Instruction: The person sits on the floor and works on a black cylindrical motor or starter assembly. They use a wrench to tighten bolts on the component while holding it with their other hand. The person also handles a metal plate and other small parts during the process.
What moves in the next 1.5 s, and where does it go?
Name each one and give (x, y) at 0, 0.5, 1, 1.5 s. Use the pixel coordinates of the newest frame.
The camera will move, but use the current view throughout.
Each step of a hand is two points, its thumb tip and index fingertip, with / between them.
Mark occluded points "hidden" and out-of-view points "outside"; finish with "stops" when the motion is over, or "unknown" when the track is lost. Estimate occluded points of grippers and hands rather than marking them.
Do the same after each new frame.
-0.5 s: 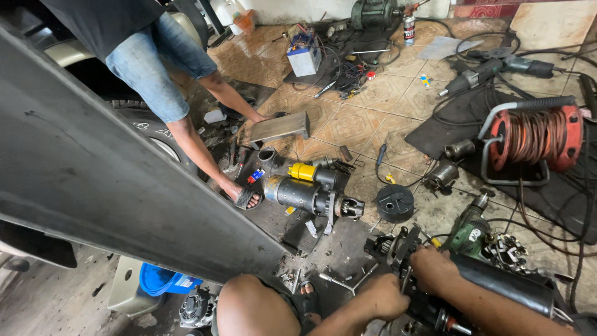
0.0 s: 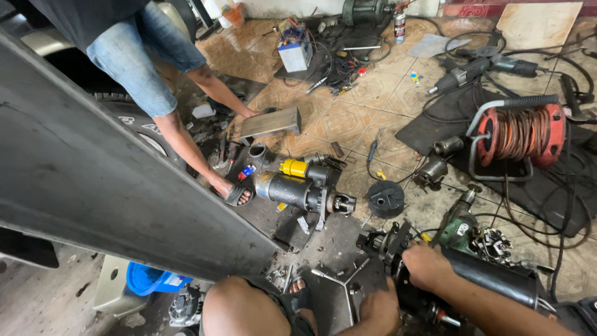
long silver wrench: (389, 285) (396, 301) (393, 309) (391, 310)
left hand: (388, 300)/(388, 280) (405, 294)/(399, 297) (388, 306)/(388, 290) (406, 301)/(394, 295)

